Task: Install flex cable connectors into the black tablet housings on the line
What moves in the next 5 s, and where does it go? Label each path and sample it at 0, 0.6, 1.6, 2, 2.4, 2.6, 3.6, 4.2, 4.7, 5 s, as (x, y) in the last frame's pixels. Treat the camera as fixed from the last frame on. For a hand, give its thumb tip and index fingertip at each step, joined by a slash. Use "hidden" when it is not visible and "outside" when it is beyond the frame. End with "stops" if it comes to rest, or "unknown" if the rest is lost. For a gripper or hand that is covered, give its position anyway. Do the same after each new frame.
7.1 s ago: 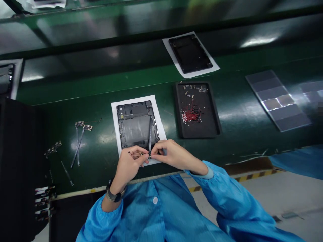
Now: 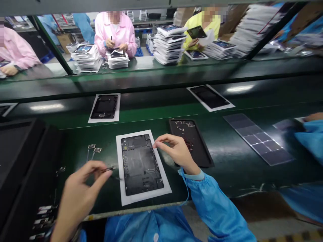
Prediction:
flex cable with connector board: (115, 175) (129, 166) (127, 163) (127, 166) (127, 167) (128, 167) (128, 166) (132, 150) (146, 160) (151, 159)
left hand: (105, 172)/(103, 172) (137, 154)/(137, 155) (134, 148)/(134, 149) (136, 150)/(136, 151) (136, 151)/(137, 152) (136, 151)/(137, 152) (138, 152)/(137, 153) (122, 153)/(117, 151) (142, 167)/(135, 164) (148, 170)/(146, 169)
right hand: (155, 142)/(155, 143) (141, 151)/(140, 153) (140, 154)/(140, 158) (140, 155)/(139, 157) (140, 155)/(139, 157) (140, 155)/(139, 158) (139, 155)/(140, 157) (150, 170)/(150, 174) stops

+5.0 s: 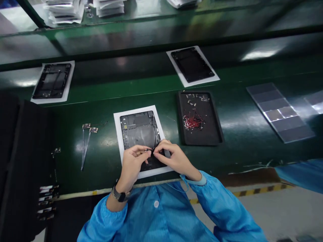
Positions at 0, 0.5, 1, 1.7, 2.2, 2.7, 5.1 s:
black tablet housing on white sheet: (143, 141) (143, 141) (143, 141) (143, 141) (143, 141) (144, 142) (66, 70)
flex cable with connector board: (154, 139) (160, 140) (161, 138) (160, 137) (161, 138) (68, 68) (68, 68)
left hand: (152, 151)/(150, 150) (152, 152)/(150, 151) (154, 156)/(152, 155) (154, 156)/(151, 155) (156, 157)/(152, 158) (130, 134)/(132, 132) (59, 153)/(63, 160)
right hand: (154, 153)/(154, 156) (155, 154)/(155, 158) (156, 158)/(157, 160) (156, 157)/(157, 160) (155, 158)/(157, 160) (176, 129)/(170, 129) (212, 127)/(207, 128)

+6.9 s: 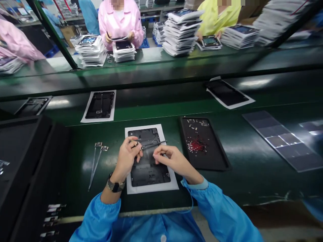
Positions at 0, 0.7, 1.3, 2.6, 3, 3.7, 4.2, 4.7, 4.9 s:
flex cable with connector board: (150, 145) (147, 162) (155, 179) (155, 184) (134, 149) (144, 142) (146, 144) (155, 151) (156, 152)
left hand: (144, 144)/(137, 139) (147, 155)/(144, 154) (151, 168)/(156, 170) (154, 175)/(154, 178) (129, 149)/(123, 145) (136, 147)/(130, 143) (139, 148)/(133, 145) (149, 157)/(145, 151) (150, 158)/(147, 153)
right hand: (152, 156)/(154, 158) (156, 160)/(160, 164) (155, 171)/(156, 174) (154, 176)/(156, 178) (173, 154)/(174, 158) (163, 161)/(163, 163) (163, 161)/(163, 165) (165, 168)/(161, 166) (166, 168)/(163, 168)

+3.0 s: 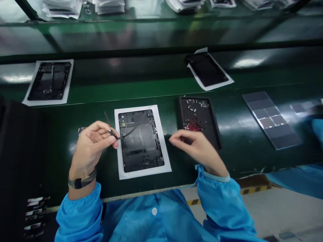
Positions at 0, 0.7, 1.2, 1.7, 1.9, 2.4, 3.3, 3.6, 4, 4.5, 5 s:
flex cable with connector board: (126, 134) (136, 126) (137, 128) (146, 136) (147, 137) (151, 141) (156, 148) (156, 149) (157, 149) (156, 149) (154, 147)
left hand: (118, 137)/(110, 132) (128, 133)/(120, 128) (131, 134)/(123, 130) (143, 144)/(138, 136) (144, 144)/(140, 139) (150, 149)/(148, 143) (154, 153)/(152, 151) (154, 154)/(152, 152) (154, 154)/(152, 152) (155, 156)/(152, 154) (151, 155)/(150, 157)
right hand: (169, 139)/(169, 142) (157, 145)/(157, 146) (157, 145)/(157, 148) (159, 152)/(155, 150) (160, 152)/(156, 152) (157, 153)/(155, 155) (154, 155)/(155, 160) (154, 156)/(155, 159) (154, 156)/(156, 159) (155, 157)/(156, 161) (156, 155)/(154, 153)

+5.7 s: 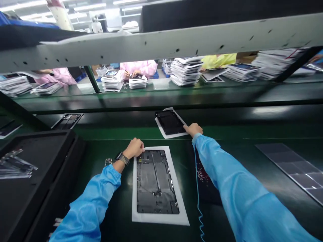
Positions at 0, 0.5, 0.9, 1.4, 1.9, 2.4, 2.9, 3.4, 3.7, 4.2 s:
black tablet housing on white sheet: (155, 182) (132, 127) (127, 124) (120, 126) (121, 131) stops
black tablet housing on white sheet: (171, 122) (168, 122) (164, 139) (162, 185) (160, 181) stops
flex cable with connector board: (107, 178) (107, 178) (107, 178) (107, 178) (114, 168) (113, 174) (169, 181) (174, 186) (175, 187) (175, 192)
left hand: (143, 151)/(143, 152) (131, 109)/(130, 108) (124, 112)/(124, 110) (110, 131)/(110, 130) (112, 168)/(116, 164) (106, 172)/(102, 168) (167, 191)/(163, 186) (173, 196)/(168, 190) (174, 198)/(168, 191) (174, 202)/(168, 196)
right hand: (182, 127)/(189, 128) (178, 126)/(179, 126) (175, 145)/(174, 148) (177, 199)/(180, 199) (181, 203)/(179, 197) (172, 193)/(171, 197) (171, 195)/(169, 198) (171, 199)/(172, 204) (172, 199)/(173, 205) (172, 204)/(175, 210)

